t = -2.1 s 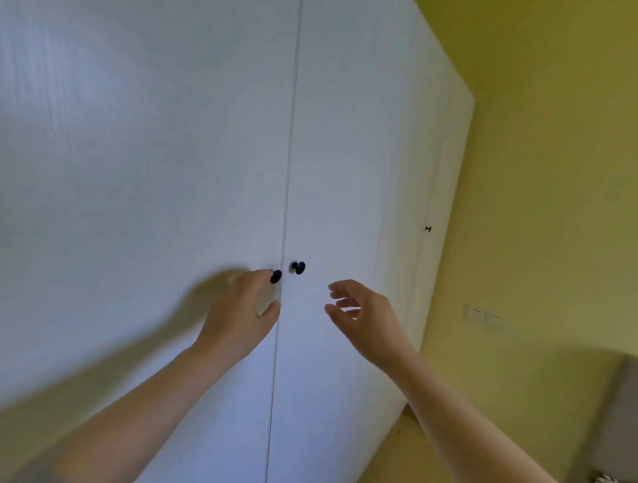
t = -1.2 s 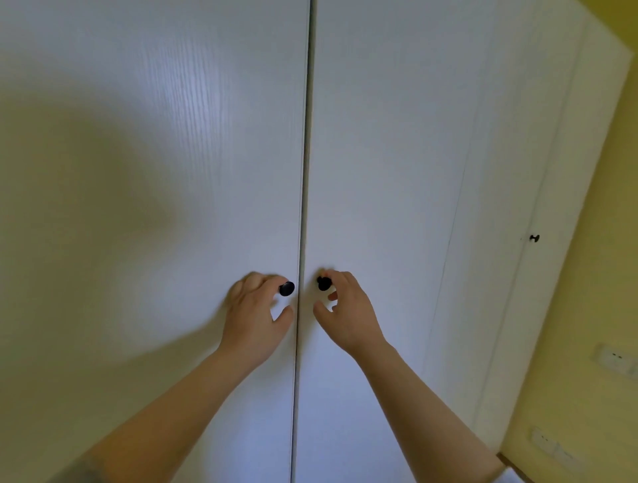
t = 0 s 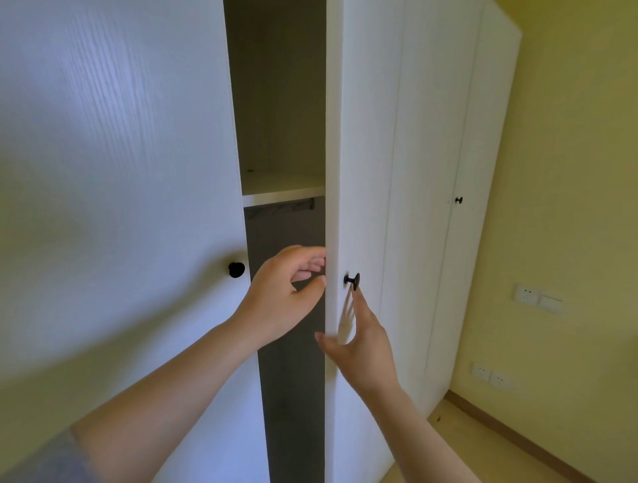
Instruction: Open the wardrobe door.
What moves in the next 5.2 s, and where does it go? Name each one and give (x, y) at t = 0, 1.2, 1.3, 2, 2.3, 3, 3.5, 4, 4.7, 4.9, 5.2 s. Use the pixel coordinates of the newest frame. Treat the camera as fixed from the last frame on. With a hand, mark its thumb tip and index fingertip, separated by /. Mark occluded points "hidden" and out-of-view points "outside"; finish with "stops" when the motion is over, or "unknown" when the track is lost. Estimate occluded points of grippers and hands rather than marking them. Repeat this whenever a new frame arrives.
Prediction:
white wardrobe door, right-hinged: (361, 239) (469, 252) (470, 249) (485, 240) (485, 240) (485, 240) (485, 240) (485, 240) hidden hidden hidden
white wardrobe door, left-hinged: (125, 239) (125, 239) (125, 239) (125, 239) (125, 239) (98, 270) (141, 273) (166, 300) outside outside hidden
left hand: (323, 276)/(342, 253) (435, 329)/(435, 305) (439, 326)/(439, 303) (348, 314)/(352, 296) (239, 297)/(242, 280) (250, 283)/(256, 274) (282, 318)/(278, 306) (269, 349)/(240, 318) unknown
right hand: (307, 333)/(349, 284) (548, 325)/(574, 338) (554, 319)/(575, 331) (426, 316)/(422, 310) (326, 309)/(319, 304) (311, 272)/(300, 265) (273, 262)/(261, 274) (283, 273)/(274, 274) outside unknown

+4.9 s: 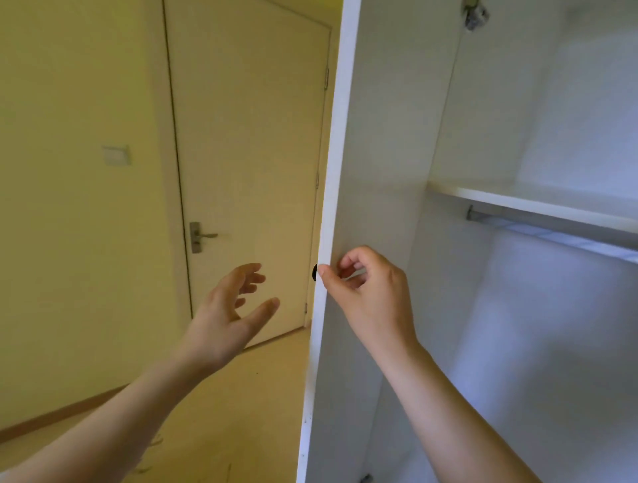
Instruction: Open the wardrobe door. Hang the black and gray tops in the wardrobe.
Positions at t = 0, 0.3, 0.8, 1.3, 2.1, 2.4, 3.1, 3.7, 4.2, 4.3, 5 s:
white wardrobe door, left-hinged: (371, 229) (340, 213) (338, 196) (332, 230) hidden hidden hidden hidden hidden hidden hidden
left hand: (279, 298)/(262, 263) (222, 288)/(207, 254) (206, 275)/(187, 244) (155, 308)/(145, 284) outside outside (17, 237)/(7, 230) outside outside outside outside
right hand: (322, 266)/(341, 274) (268, 239)/(284, 246) (259, 227)/(271, 233) (192, 284)/(197, 277) (25, 270)/(25, 265) (31, 258)/(30, 253) (38, 227)/(35, 225) outside outside outside outside

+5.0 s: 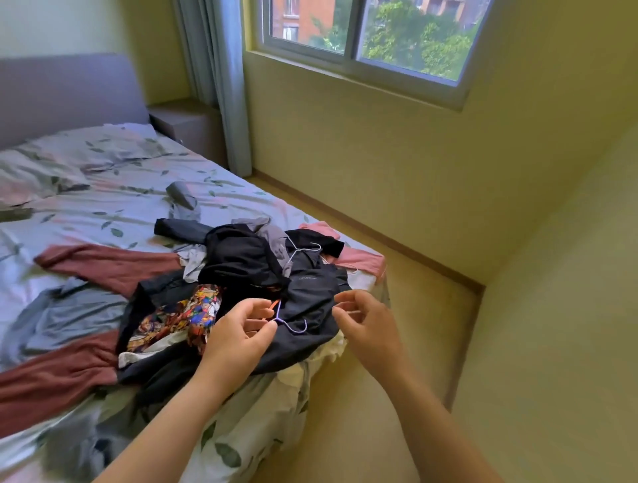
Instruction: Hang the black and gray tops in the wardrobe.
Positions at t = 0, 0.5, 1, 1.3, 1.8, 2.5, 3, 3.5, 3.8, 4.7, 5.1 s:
black top with colorful print on purple hanger: (227, 284) (227, 284) (227, 284) (227, 284) (227, 284) (244, 265) (242, 243) (239, 247) (239, 247) (247, 202) (237, 175)
gray T-shirt on white hanger: (271, 239) (271, 239) (271, 239) (271, 239) (271, 239) (271, 239) (271, 239) (270, 232) (270, 234) (257, 150) (253, 118)
left hand: (275, 324)/(275, 306) (275, 272)/(273, 259) (275, 258)/(274, 249) (277, 277)/(272, 271) (278, 315)/(270, 311) (283, 286)/(276, 290) (261, 247)/(255, 264) (258, 256)/(254, 271) (259, 256)/(254, 270) (225, 159)/(230, 178) (208, 100)/(210, 122)
right hand: (334, 309)/(334, 301) (326, 251)/(325, 245) (318, 240)/(316, 236) (313, 244)/(310, 242) (306, 269)/(303, 268) (322, 266)/(319, 263) (307, 245)/(304, 245) (283, 247)/(284, 247) (275, 250)/(277, 253) (255, 136)/(253, 131) (255, 79)/(247, 71)

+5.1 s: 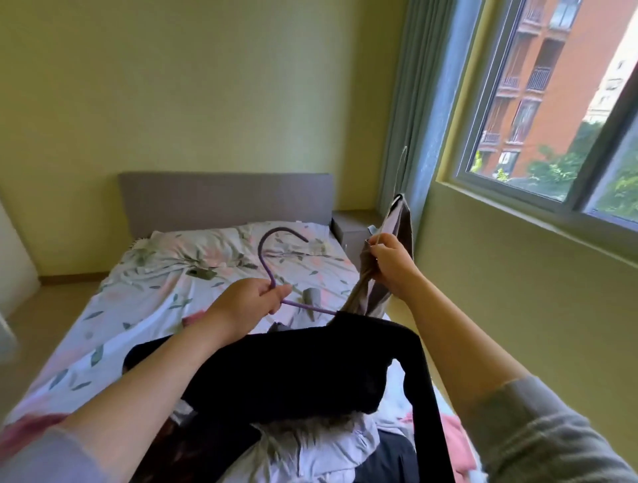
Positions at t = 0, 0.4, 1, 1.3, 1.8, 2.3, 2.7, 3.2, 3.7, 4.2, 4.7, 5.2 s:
black top with colorful print on purple hanger: (289, 378) (288, 395) (272, 365) (253, 361) (200, 410) outside hidden hidden hidden hidden hidden hidden
gray T-shirt on white hanger: (377, 279) (377, 273) (360, 247) (354, 240) (301, 255) (33, 348) outside outside outside hidden outside outside
left hand: (287, 281)/(274, 310) (279, 268)/(262, 300) (237, 220)/(232, 253) (190, 214)/(195, 241) (58, 244)/(87, 291) unknown
right hand: (375, 253)/(366, 245) (397, 234)/(378, 230) (401, 201)/(378, 203) (378, 186)/(352, 185) (320, 184)/(287, 184) outside unknown

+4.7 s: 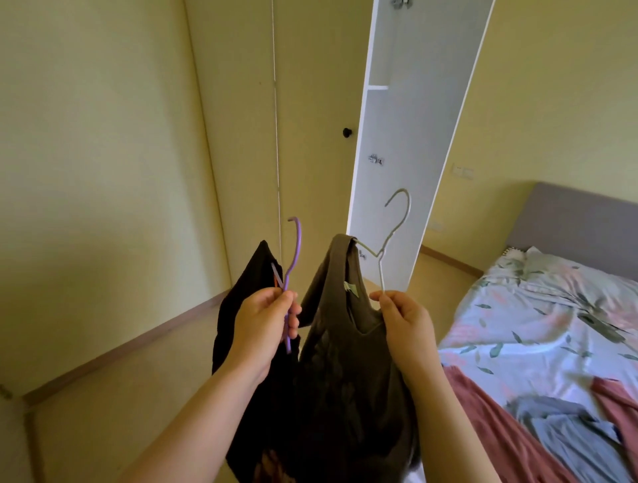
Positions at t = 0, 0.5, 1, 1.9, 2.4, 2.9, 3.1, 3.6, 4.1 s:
black top with colorful print on purple hanger: (264, 398) (289, 322) (335, 295) (410, 234) (411, 206) (386, 185) (372, 177) (350, 164) (320, 162)
gray T-shirt on white hanger: (354, 378) (345, 332) (374, 320) (437, 245) (444, 209) (414, 183) (399, 175) (369, 161) (337, 157)
left hand: (289, 294)/(300, 298) (306, 258)/(311, 264) (360, 245)/(364, 250) (418, 192)/(423, 196) (414, 176)/(420, 176) (381, 162)/(387, 162) (367, 156)/(372, 155) (340, 143)/(346, 144) (305, 138)/(309, 140)
right hand: (386, 295)/(370, 297) (363, 266)/(354, 262) (401, 253)/(391, 255) (455, 196)/(446, 199) (450, 170)/(443, 173) (412, 154)/(407, 156) (396, 147)/(392, 149) (362, 137)/(360, 139) (325, 135)/(324, 138)

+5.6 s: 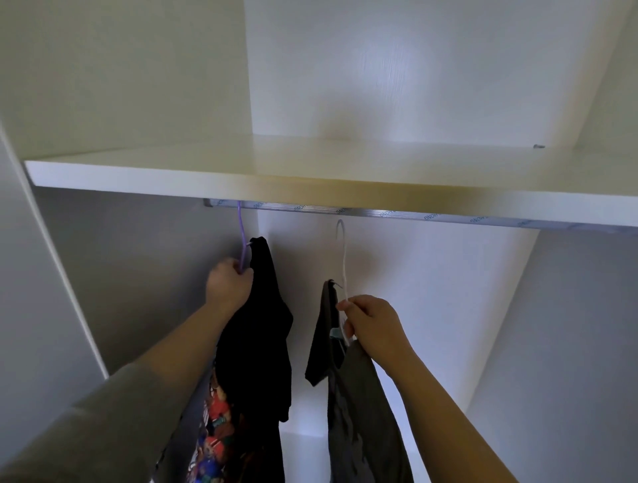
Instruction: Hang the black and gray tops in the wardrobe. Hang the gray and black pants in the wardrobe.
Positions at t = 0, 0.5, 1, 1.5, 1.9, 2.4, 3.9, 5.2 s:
black top with colorful print on purple hanger: (249, 364) (232, 363) (235, 367) (235, 367) (239, 366) (247, 387) hidden hidden
gray T-shirt on white hanger: (359, 403) (304, 361) (281, 368) (294, 367) (289, 377) (290, 388) hidden hidden
left hand: (248, 268)/(242, 270) (224, 305)/(222, 291) (224, 305)/(224, 292) (224, 306)/(226, 293) (228, 318)/(224, 296) (235, 338)/(223, 318) unknown
right hand: (348, 300)/(335, 312) (296, 261)/(284, 268) (288, 276)/(282, 285) (290, 283)/(287, 279) (289, 306)/(300, 286) (300, 324)/(301, 297) unknown

